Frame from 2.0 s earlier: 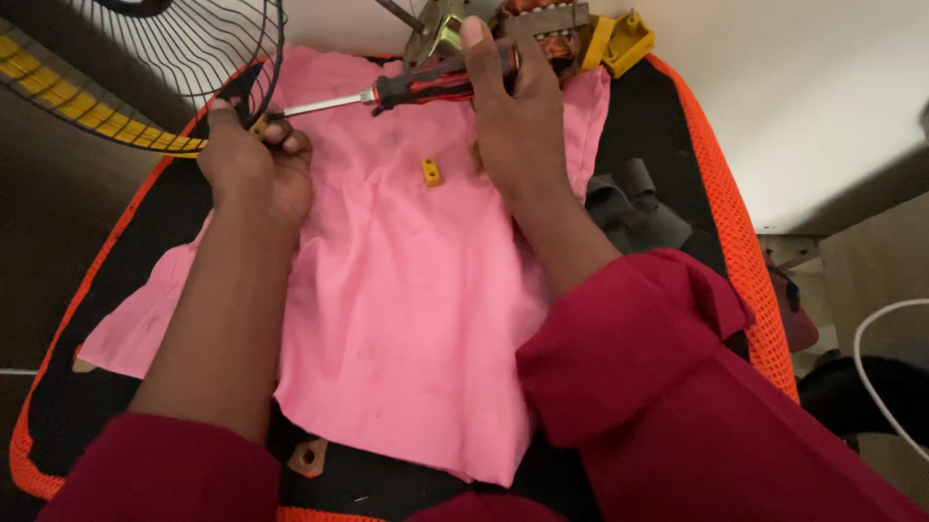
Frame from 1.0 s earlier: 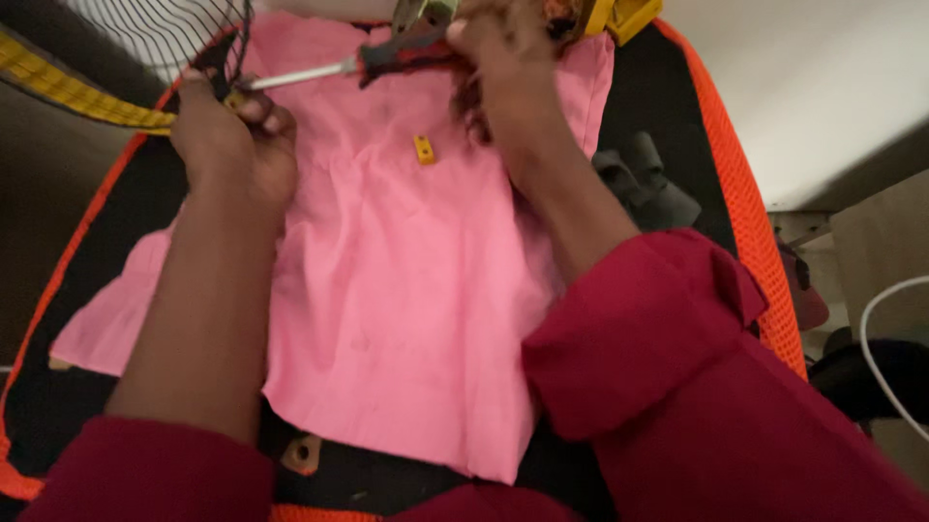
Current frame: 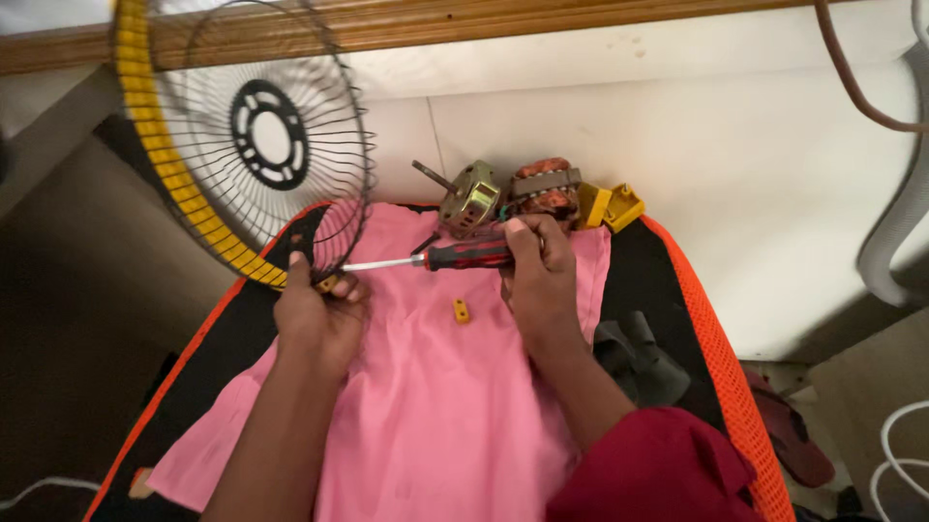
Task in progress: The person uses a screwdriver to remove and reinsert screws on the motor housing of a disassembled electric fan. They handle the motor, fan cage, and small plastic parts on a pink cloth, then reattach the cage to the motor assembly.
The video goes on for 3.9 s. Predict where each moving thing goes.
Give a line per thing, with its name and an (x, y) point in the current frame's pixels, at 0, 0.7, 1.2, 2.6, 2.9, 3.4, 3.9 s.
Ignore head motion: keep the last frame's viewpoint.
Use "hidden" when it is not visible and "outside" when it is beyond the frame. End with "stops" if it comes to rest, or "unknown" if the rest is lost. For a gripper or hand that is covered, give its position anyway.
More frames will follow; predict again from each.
black wire fan cage with yellow rim: (250, 142) (223, 148) (217, 147) (223, 141) stops

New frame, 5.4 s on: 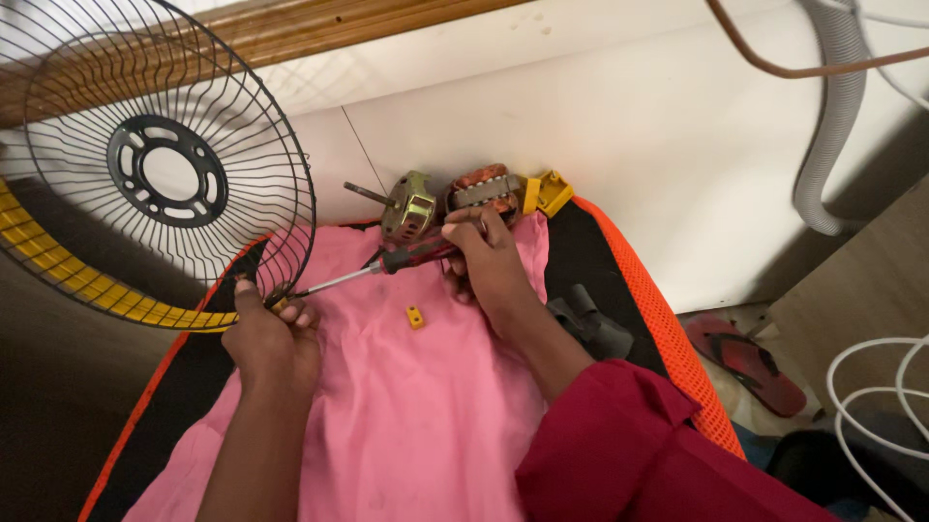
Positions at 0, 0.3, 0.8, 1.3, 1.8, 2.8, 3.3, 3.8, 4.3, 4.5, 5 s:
black wire fan cage with yellow rim: (154, 171) (157, 172) (152, 172) (151, 169) (132, 182) (138, 196) stops

